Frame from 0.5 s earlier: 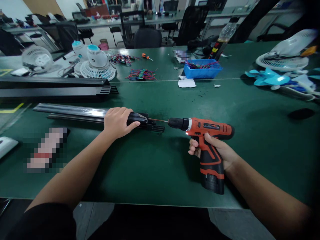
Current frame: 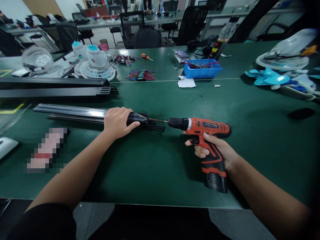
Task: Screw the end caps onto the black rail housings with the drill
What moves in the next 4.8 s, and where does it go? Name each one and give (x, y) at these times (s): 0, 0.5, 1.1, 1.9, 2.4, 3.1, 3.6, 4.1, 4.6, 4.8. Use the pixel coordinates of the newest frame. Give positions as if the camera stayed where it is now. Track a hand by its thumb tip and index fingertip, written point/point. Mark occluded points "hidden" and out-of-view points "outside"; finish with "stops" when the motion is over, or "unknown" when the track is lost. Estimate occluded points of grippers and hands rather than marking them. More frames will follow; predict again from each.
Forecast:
left hand: (141, 122)/(132, 114) (141, 122)/(132, 114) (141, 122)/(131, 114) (141, 122)/(132, 114) (141, 122)/(132, 115) (141, 122)/(132, 115) (141, 122)/(132, 115) (140, 120)/(132, 115) (137, 131)/(134, 120) (138, 138)/(133, 119)
right hand: (200, 133)/(189, 137) (197, 138)/(189, 140) (199, 138)/(186, 140) (201, 139)/(194, 142) (201, 138)/(195, 141) (200, 138)/(195, 142) (198, 137)/(194, 143) (200, 137)/(194, 143) (197, 138)/(189, 145) (199, 138)/(189, 144)

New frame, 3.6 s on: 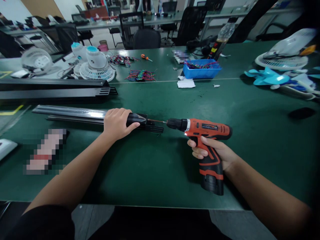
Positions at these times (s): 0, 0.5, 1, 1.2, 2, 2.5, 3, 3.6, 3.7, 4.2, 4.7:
orange and black cordless drill: (206, 140) (206, 140) (205, 142) (206, 142) (217, 135) (215, 137) (215, 139) (213, 139) (214, 138) (210, 141) (213, 142)
left hand: (141, 123)/(132, 116) (140, 121)/(132, 116) (137, 132)/(133, 121) (138, 138)/(132, 120) (141, 127)/(133, 114) (138, 123)/(130, 116) (143, 125)/(134, 117) stops
right hand: (198, 138)/(194, 144) (200, 137)/(194, 144) (196, 139)/(189, 146) (198, 138)/(189, 145) (215, 129)/(203, 134) (215, 128)/(196, 134) (211, 135)/(198, 135) (207, 133)/(196, 132) (208, 133)/(198, 130) (206, 132)/(190, 142) (207, 133)/(197, 142)

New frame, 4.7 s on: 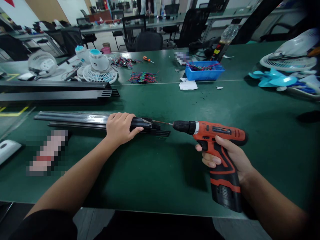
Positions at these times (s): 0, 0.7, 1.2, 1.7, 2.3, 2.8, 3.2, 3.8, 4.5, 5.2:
right hand: (210, 136)/(200, 146) (211, 138)/(200, 149) (214, 130)/(200, 138) (217, 133)/(205, 141) (214, 132)/(205, 141) (214, 133)/(204, 141) (213, 131)/(202, 145) (211, 139)/(196, 140) (211, 139)/(199, 141) (209, 139)/(202, 143)

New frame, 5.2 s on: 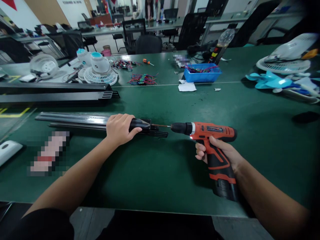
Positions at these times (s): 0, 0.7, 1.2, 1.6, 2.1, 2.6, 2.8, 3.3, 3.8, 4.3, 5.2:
right hand: (207, 139)/(200, 143) (204, 137)/(193, 141) (203, 140)/(193, 141) (207, 141)/(194, 146) (210, 142)/(200, 145) (211, 138)/(196, 134) (211, 139)/(198, 140) (208, 139)/(197, 141) (208, 139)/(199, 144) (208, 140)/(196, 138) (205, 141)/(200, 145)

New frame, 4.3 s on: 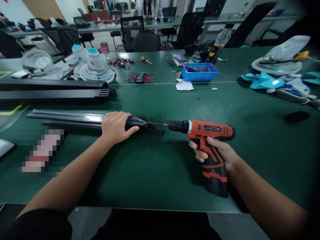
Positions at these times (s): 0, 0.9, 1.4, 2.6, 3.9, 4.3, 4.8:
right hand: (205, 138)/(192, 137) (202, 139)/(196, 143) (202, 139)/(196, 143) (201, 139)/(195, 144) (201, 134)/(193, 145) (199, 135)/(193, 144) (197, 136)/(193, 144)

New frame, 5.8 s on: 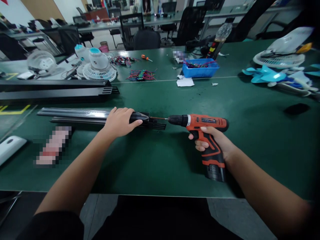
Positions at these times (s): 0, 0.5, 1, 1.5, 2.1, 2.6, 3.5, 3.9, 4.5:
right hand: (196, 128)/(193, 134) (197, 126)/(193, 134) (200, 123)/(195, 129) (203, 132)/(194, 137) (203, 132)/(194, 135) (203, 130)/(197, 138) (202, 129)/(195, 135) stops

